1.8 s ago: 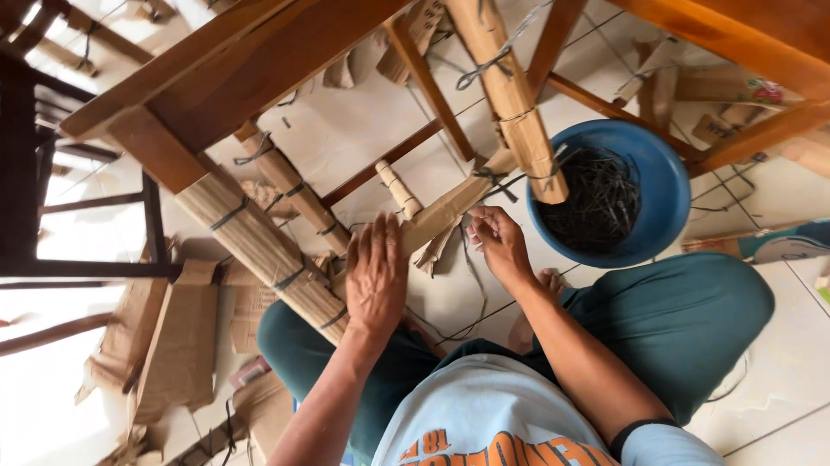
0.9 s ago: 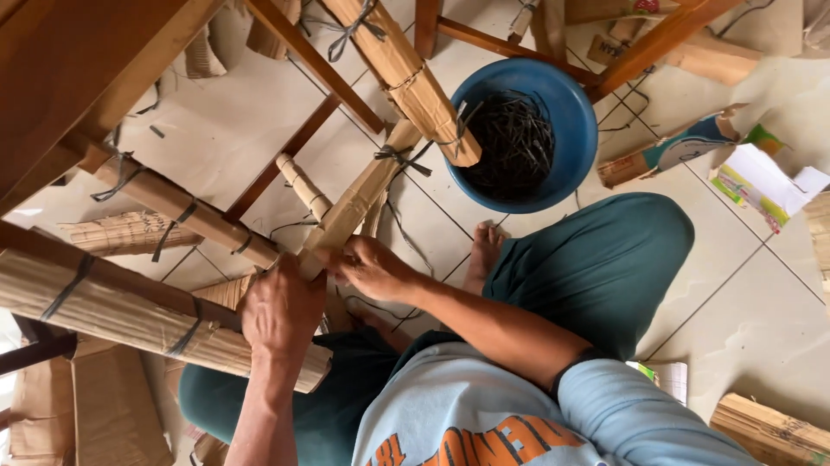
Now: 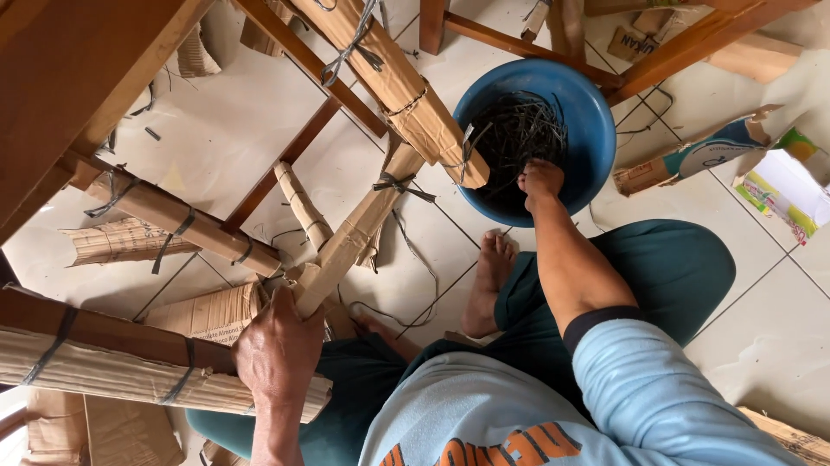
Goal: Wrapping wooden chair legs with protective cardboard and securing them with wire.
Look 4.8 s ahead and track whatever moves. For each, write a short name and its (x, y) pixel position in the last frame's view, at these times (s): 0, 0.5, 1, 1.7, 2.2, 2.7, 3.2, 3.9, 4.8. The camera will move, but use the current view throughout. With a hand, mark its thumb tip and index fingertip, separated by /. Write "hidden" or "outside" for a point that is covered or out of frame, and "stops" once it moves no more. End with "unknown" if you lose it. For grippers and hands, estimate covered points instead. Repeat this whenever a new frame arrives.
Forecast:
thin dark tying wire: hidden hidden hidden hidden hidden hidden hidden (549, 167) (302, 296)
left hand: (313, 304)/(291, 311) (311, 306)/(289, 310) (307, 309)/(288, 309) (310, 307)/(289, 302) (318, 304)/(296, 314) (311, 306)/(290, 310) (309, 312)/(291, 313) (318, 310)/(293, 319) (322, 306)/(289, 284)
right hand: (529, 167)/(531, 159) (539, 139)/(524, 142) (545, 132)/(554, 128) (537, 160)/(541, 163) (571, 131)/(563, 134) (568, 132)/(561, 134) (578, 175)/(579, 181) (548, 186)/(553, 180) (324, 311)/(312, 289)

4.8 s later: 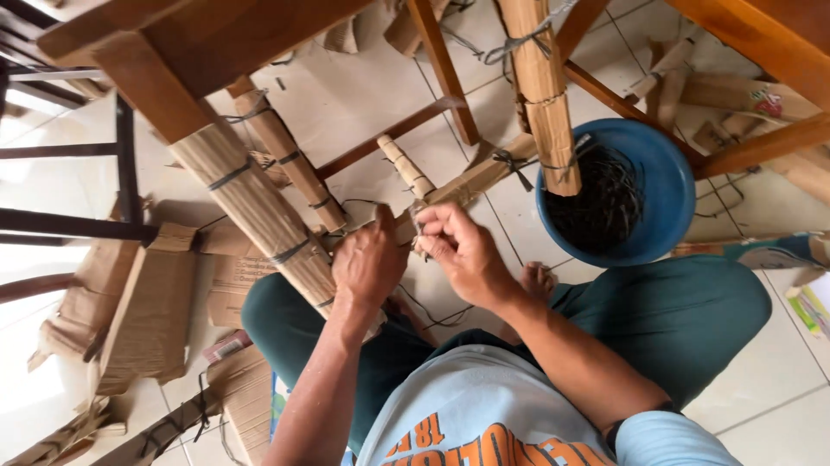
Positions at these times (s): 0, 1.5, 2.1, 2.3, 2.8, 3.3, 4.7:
thin dark tying wire: (414, 217) hidden hidden (398, 228) (390, 211) (404, 226) (441, 221)
left hand: (403, 246)/(382, 216) (401, 201)/(397, 236) (390, 204)/(391, 230) (391, 203)/(390, 228) (390, 208)/(391, 227) (388, 192)/(399, 223) (407, 193)/(403, 228)
right hand: (427, 237)/(424, 215) (379, 206)/(373, 209) (377, 199)/(357, 180) (403, 245)/(414, 250) (358, 180)/(390, 196) (429, 232)/(425, 231) (455, 223)/(463, 202)

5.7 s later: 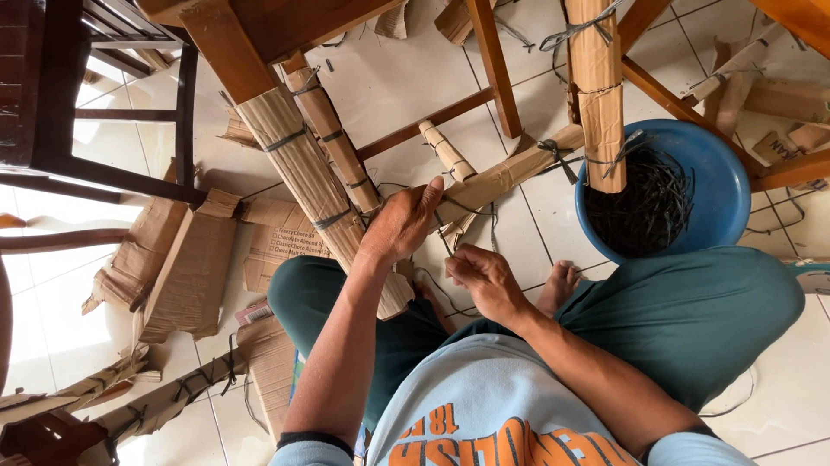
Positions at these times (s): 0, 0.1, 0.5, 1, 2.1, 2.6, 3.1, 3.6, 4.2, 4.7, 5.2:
thin dark tying wire: (460, 208) (461, 210) (453, 184) (443, 227) (438, 216) (433, 207) (428, 210) (427, 209) (429, 208) (431, 207) (430, 214)
left hand: (439, 179)/(439, 212) (440, 179)/(440, 213) (442, 205)/(445, 201) (438, 194)/(438, 201) (433, 197)/(428, 213) (434, 196)/(433, 207) (419, 186)/(416, 163) (411, 194)/(413, 171) (435, 209)/(426, 215) (436, 214)/(422, 228) (418, 193)/(412, 191)
right hand: (445, 264)/(451, 282) (448, 271)/(456, 290) (453, 286)/(464, 308) (475, 251)/(480, 274) (470, 228)/(464, 232) (437, 214)/(447, 190) (436, 213)/(425, 203) (441, 215)/(430, 211) (439, 215)/(430, 208) (440, 215)/(432, 210) (462, 237)/(440, 233)

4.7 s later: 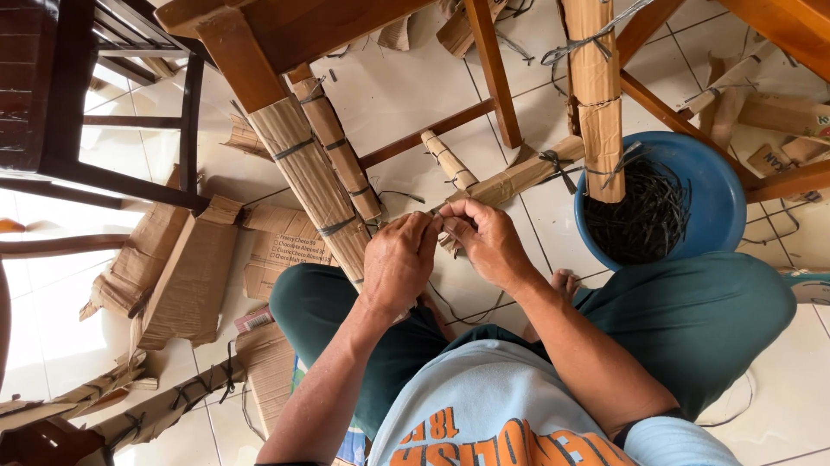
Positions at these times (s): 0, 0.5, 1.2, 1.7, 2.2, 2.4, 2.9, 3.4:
thin dark tying wire: (436, 215) (434, 221) (447, 230) (447, 193) (440, 185) (440, 211) (432, 199) (436, 199)
left hand: (441, 222)/(427, 236) (423, 200)/(416, 198) (441, 203)/(439, 200) (438, 213)/(445, 213) (434, 203)/(443, 209) (433, 199)/(443, 199) (424, 205)/(428, 178) (430, 217)/(424, 177)
right hand: (445, 223)/(437, 217) (465, 244)/(444, 240) (473, 252)/(471, 262) (459, 163)/(461, 167) (448, 209)/(447, 217) (447, 221)/(447, 232) (437, 206)/(437, 199) (438, 202)/(438, 199)

